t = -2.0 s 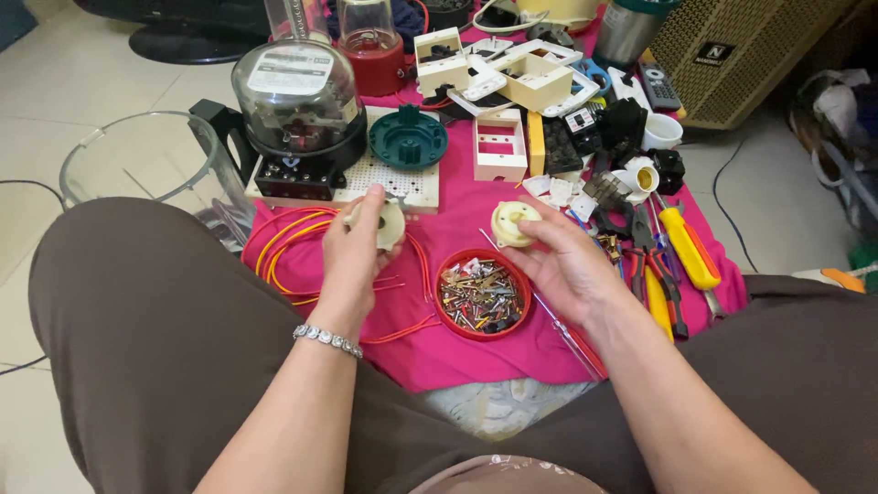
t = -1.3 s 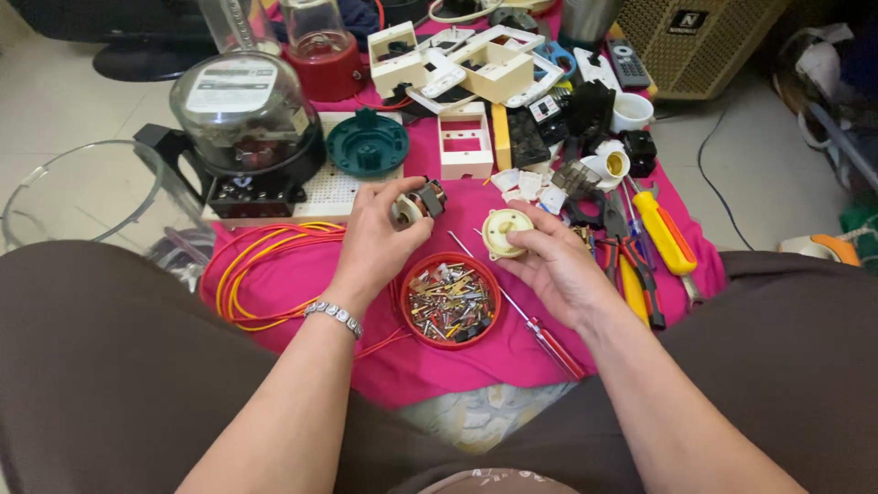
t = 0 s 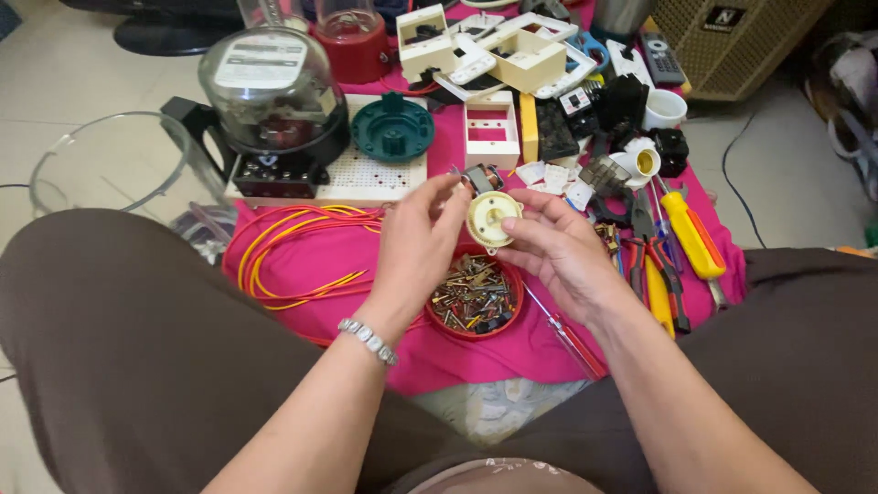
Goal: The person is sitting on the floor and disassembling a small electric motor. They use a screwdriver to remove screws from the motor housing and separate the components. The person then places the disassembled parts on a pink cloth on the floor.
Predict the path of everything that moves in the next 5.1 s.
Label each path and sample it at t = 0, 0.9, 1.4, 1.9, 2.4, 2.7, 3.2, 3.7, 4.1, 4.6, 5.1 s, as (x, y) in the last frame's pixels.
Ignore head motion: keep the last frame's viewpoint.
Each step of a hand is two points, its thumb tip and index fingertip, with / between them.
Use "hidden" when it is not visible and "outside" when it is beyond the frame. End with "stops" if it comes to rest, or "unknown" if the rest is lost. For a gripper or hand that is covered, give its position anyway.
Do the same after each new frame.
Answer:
cream plastic ring-shaped cap: (492, 221) (445, 227) (455, 227) (437, 228) (358, 202) (349, 180) (360, 172) stops
cream plastic round coupler: (492, 218) (458, 222) (466, 222) (475, 225) (498, 214) (490, 219) (481, 221) (462, 230) (437, 234) (420, 235) (427, 229)
left hand: (468, 193)/(462, 179) (457, 219)/(443, 199) (458, 220)/(452, 199) (411, 204)/(427, 205) (337, 190)/(333, 196) (341, 185)/(329, 188) (352, 188)/(318, 177) (445, 204)/(450, 213) (421, 213)/(437, 221) (431, 243)/(415, 218) (432, 243)/(426, 220)
right hand: (502, 221)/(510, 189) (450, 257)/(465, 204) (452, 246)/(481, 218) (486, 221)/(484, 217) (516, 205)/(507, 214) (503, 217)/(497, 211) (497, 222)/(491, 210) (458, 244)/(474, 204) (493, 260)/(513, 232) (544, 327)/(539, 302) (535, 347)/(518, 304)

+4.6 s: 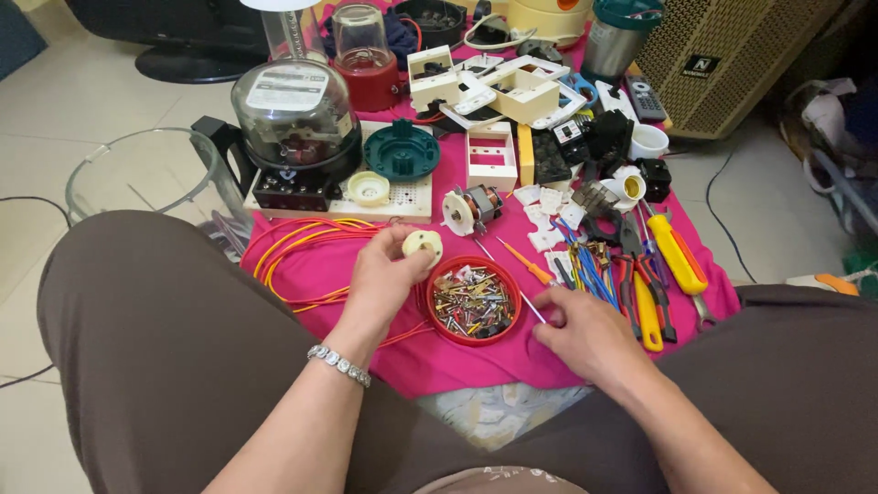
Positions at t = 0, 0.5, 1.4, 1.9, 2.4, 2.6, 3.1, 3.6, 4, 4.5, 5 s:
cream plastic round coupler: (423, 247) (430, 242) (438, 240) (439, 241) (438, 247) (438, 239) (437, 240) (434, 242) (437, 241) (443, 246) (444, 247)
long red-handled screwdriver: (539, 314) (531, 324) (527, 346) (521, 342) (525, 343) (533, 341) (529, 341) (531, 344) stops
left hand: (433, 255)/(418, 232) (434, 254)/(429, 233) (444, 251)/(438, 229) (446, 250)/(441, 232) (445, 255)/(438, 239) (445, 250)/(440, 231) (444, 249)/(443, 232) (442, 250)/(438, 232) (443, 251)/(440, 231) (451, 255)/(449, 236) (452, 256)/(449, 236)
right hand: (540, 336)/(535, 314) (532, 350)/(515, 311) (539, 336)/(505, 316) (531, 348)/(503, 321) (524, 364)/(513, 325) (522, 358)/(512, 314) (546, 352)/(511, 309) (548, 336)/(508, 352) (533, 339)/(500, 355) (530, 341)/(505, 351) (527, 336)/(508, 342)

